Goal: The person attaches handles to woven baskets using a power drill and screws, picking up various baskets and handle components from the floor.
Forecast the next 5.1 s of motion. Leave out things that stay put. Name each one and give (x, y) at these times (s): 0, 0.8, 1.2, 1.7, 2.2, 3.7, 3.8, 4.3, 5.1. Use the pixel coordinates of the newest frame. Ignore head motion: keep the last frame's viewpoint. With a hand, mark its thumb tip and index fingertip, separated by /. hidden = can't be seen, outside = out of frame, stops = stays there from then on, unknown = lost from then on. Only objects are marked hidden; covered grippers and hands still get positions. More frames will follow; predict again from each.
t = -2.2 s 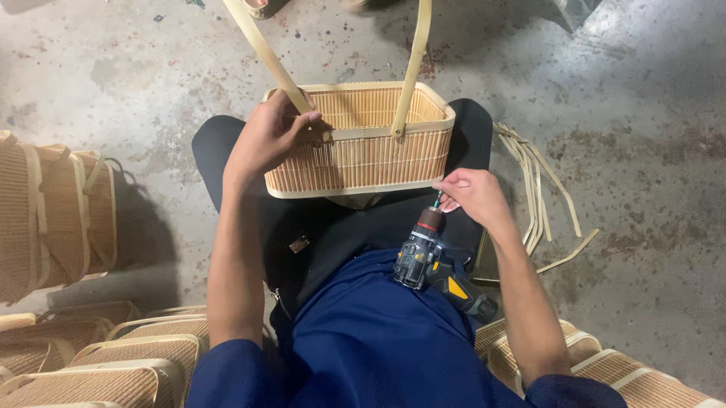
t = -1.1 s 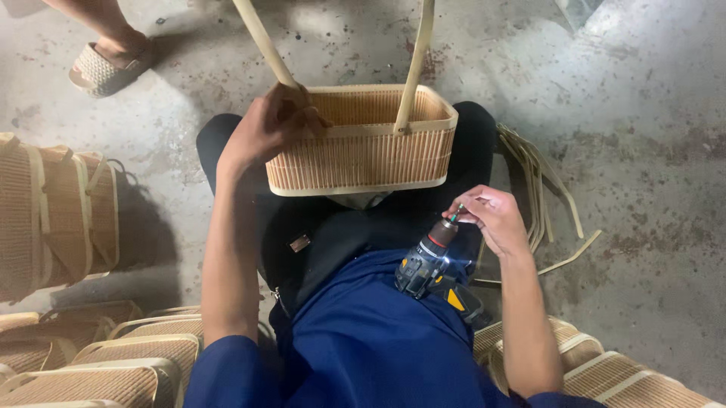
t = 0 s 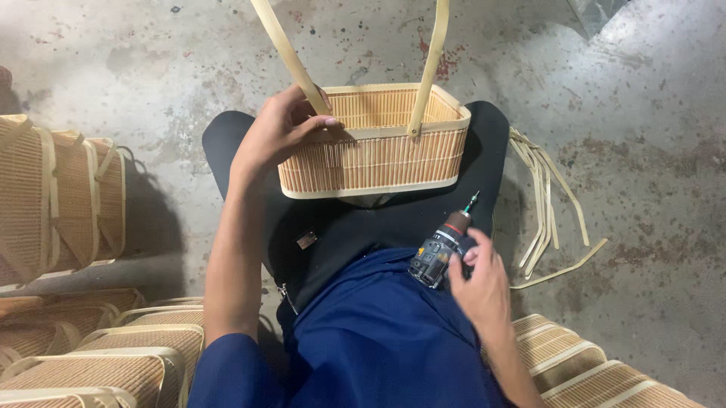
cordless power drill: (440, 254) (485, 266) (454, 248) (396, 232) (399, 238) (386, 240) (389, 239) (388, 260) (445, 261)
bamboo handle strip: (287, 52) (280, 48) (298, 52) (310, 59) (319, 68) (316, 58) (317, 58) (314, 56) (401, 45)
bamboo handle strip: (434, 51) (432, 45) (450, 47) (460, 46) (459, 37) (470, 39) (471, 39) (469, 36) (453, 40)
small metal screw: (476, 195) (504, 184) (401, 157) (360, 154) (356, 157) (355, 157) (357, 157) hidden hidden
left hand: (332, 120)/(327, 106) (336, 120)/(330, 101) (349, 128)/(341, 103) (354, 133)/(347, 113) (357, 138)/(345, 117) (362, 147)/(343, 133) (361, 147)/(343, 133) (362, 148)/(341, 117) (363, 117)/(344, 125)
right hand: (452, 259)/(475, 228) (472, 310)/(507, 244) (478, 240)/(435, 231) (391, 263)/(403, 199) (372, 298)/(414, 202) (348, 278)/(399, 197) (348, 278)/(397, 197) (361, 294)/(389, 214) (439, 295)/(473, 241)

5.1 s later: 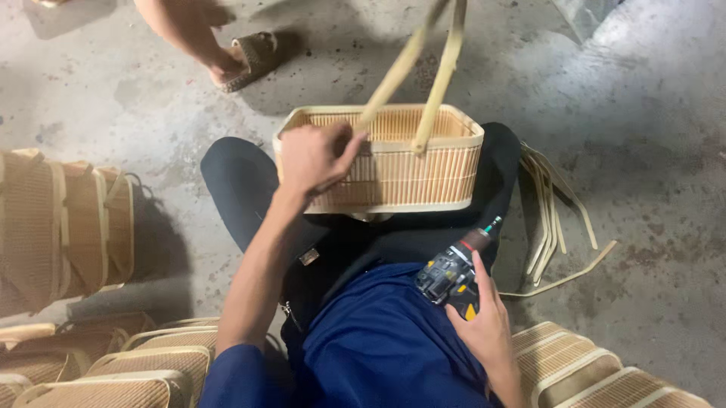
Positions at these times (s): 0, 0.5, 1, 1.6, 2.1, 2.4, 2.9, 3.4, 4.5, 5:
woven bamboo basket: (379, 158) (368, 197) (368, 243) (389, 152) (366, 153) (361, 147) (360, 149) (369, 153) (358, 149) (357, 150)
cordless power drill: (453, 272) (468, 267) (453, 267) (432, 267) stops
bamboo handle strip: (399, 66) (288, 60) (216, 4) outside outside (496, 106) (545, 90) outside (395, 27) (395, 30)
bamboo handle strip: (448, 59) (433, 84) (140, 32) outside outside outside (482, 77) outside outside (360, 12)
left hand: (365, 135)/(347, 142) (295, 166)/(279, 172) (252, 107)/(278, 123) (203, 100)/(203, 82) (386, 154)/(363, 164) (379, 188)/(359, 179) (379, 186)/(356, 181) (387, 186)/(362, 182) (409, 178)/(374, 161) (404, 160)/(373, 159)
right hand: (447, 306)/(478, 251) (462, 291)/(482, 247) (524, 178)/(514, 136) (359, 188)/(384, 141) (408, 165)/(406, 147) (555, 105)/(556, 107) (611, 90)/(601, 90) outside (405, 106)/(451, 22) (399, 99)/(437, 18)

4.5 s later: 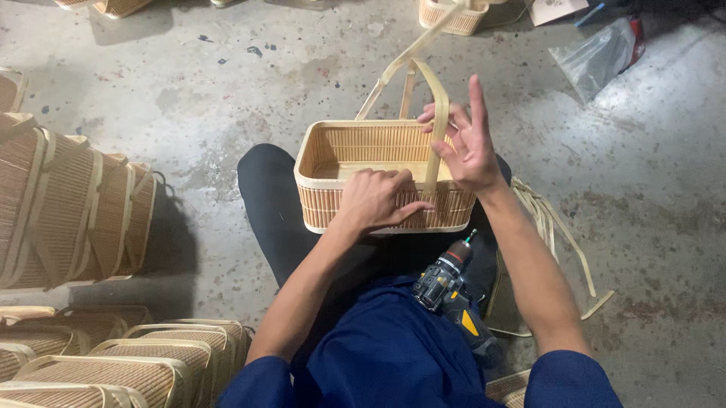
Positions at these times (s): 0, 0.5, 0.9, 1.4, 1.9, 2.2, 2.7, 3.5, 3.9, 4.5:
bamboo handle strip: (431, 77) (431, 79) (433, 80) (431, 80) (429, 82) (430, 83) (431, 85) (426, 89) (420, 97) (421, 106)
bamboo handle strip: (411, 51) (401, 63) (414, 60) (439, 65) (506, 118) (502, 129) (502, 133) (498, 130) (491, 136) (488, 137)
left hand: (430, 206)/(399, 188) (426, 190)/(397, 187) (428, 189)/(398, 187) (429, 191)/(397, 188) (426, 191)/(398, 188) (425, 191)/(398, 188) (427, 192)/(401, 186) (421, 188)/(400, 184) (416, 186)/(392, 188) (416, 191)/(390, 193)
right hand: (433, 142)/(479, 77) (428, 136)/(468, 73) (429, 133)/(469, 70) (430, 135)/(467, 72) (426, 137)/(455, 76) (426, 136)/(455, 76) (426, 139)/(451, 78) (526, 156)/(540, 133) (500, 253)/(494, 256) (466, 262)/(465, 265)

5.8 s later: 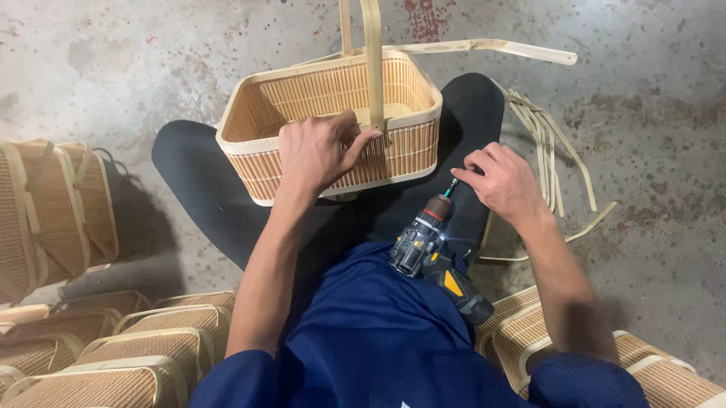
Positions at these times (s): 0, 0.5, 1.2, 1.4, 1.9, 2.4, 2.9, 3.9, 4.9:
woven bamboo basket: (331, 126) (333, 122) (336, 126) (334, 130) (329, 122) (328, 117) (330, 116) (330, 121) (334, 100)
cordless power drill: (427, 252) (427, 252) (477, 264) (525, 306) (427, 247) (418, 244) (414, 244) (427, 259) (426, 247)
bamboo handle strip: (371, 17) (375, 15) (381, 9) (382, 14) (385, 27) (390, 32) (397, 34) (391, 21) (465, 123)
bamboo handle strip: (465, 45) (469, 43) (478, 46) (470, 49) (460, 38) (461, 33) (466, 32) (466, 37) (512, 62)
small metal screw: (455, 181) (451, 184) (484, 176) (556, 193) (388, 153) (387, 153) (388, 151) hidden hidden
left hand: (380, 131)/(351, 135) (382, 131)/(351, 136) (388, 133)/(357, 138) (385, 136)/(357, 140) (380, 150)/(352, 151) (380, 151)/(351, 155) (380, 151)/(353, 153) (384, 154)/(372, 109) (366, 157)/(395, 122)
right hand: (468, 179)/(456, 173) (471, 197)/(450, 184) (467, 292)/(496, 265) (463, 293)/(480, 260) (396, 268)/(396, 245) (390, 265)/(389, 253) (386, 262)/(383, 246) (430, 287)/(452, 247) (526, 61)/(529, 81)

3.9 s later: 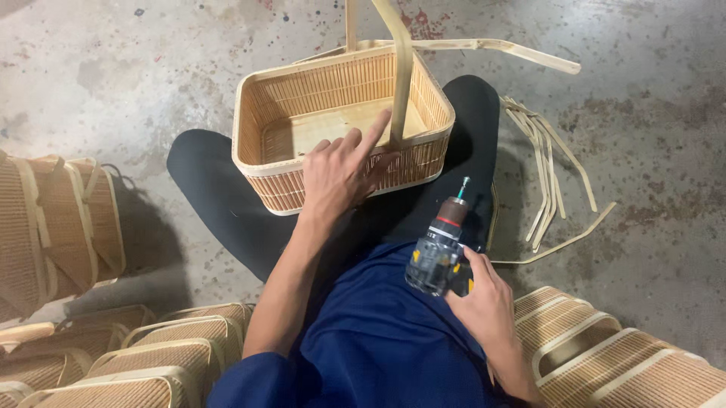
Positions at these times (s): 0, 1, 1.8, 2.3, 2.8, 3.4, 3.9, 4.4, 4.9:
woven bamboo basket: (343, 127) (345, 108) (347, 108) (349, 113) stops
bamboo handle strip: (399, 32) (472, 124) (438, 152) hidden hidden (437, 138) stops
bamboo handle strip: (471, 44) (507, 70) outside outside outside (275, 6) outside (272, 3) (277, 14)
left hand: (394, 157)/(383, 114) (376, 161)/(405, 126) (394, 162)/(388, 148) (393, 160)/(393, 124) (308, 154)/(293, 148) (331, 160)/(297, 143) (325, 156)/(296, 143) (327, 148)/(296, 141) (321, 145)/(292, 145)
right hand: (443, 286)/(462, 246) (520, 68)/(524, 87) outside (337, 99)/(334, 50) (331, 98)/(337, 49) (307, 120)/(310, 78) (310, 110)/(316, 70) (305, 116)/(307, 74) (362, 109)/(356, 61)

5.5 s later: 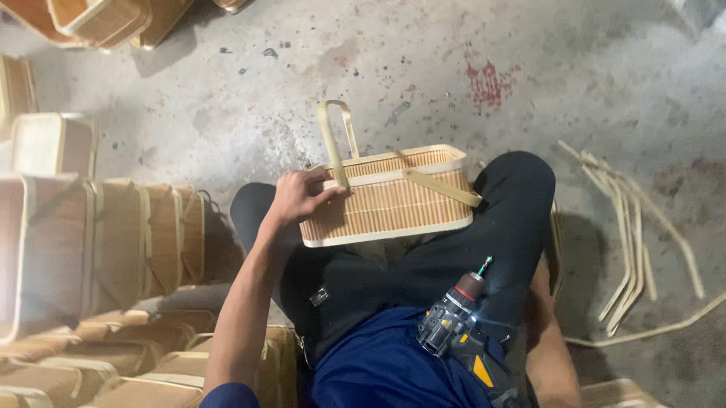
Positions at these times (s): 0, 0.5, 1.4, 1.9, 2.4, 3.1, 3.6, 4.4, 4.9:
woven bamboo basket: (386, 197) (370, 197) (366, 199) (347, 200) (333, 200) (340, 194) (342, 193) (335, 187) (333, 181)
cordless power drill: (453, 329) (453, 329) (453, 329) (453, 329) (453, 329) (453, 329) (453, 329) (427, 310) (455, 310)
bamboo handle strip: (445, 189) (411, 192) (416, 183) (408, 185) (395, 182) (403, 174) stops
bamboo handle strip: (324, 111) (304, 115) (297, 113) (288, 116) (271, 117) (275, 114) (275, 110) (263, 103) (258, 93)
small metal screw: hidden hidden hidden (451, 257) (450, 248) (461, 254) (453, 261) (462, 239) (442, 204)
left hand: (336, 189)/(327, 177) (317, 193)/(315, 185) (316, 191)/(310, 179) (311, 193)/(296, 184) (305, 194)/(294, 181) (308, 189)/(294, 177) (308, 189)/(293, 176) (307, 194)/(289, 183) (310, 196)/(292, 187)
right hand: (524, 245)/(522, 241) (500, 251)/(503, 247) (539, 235)/(539, 229) (458, 262)/(463, 258) (455, 247)/(460, 242) (467, 245)/(462, 244) (461, 253)/(456, 252) (438, 347)/(459, 307) (429, 344)/(434, 310)

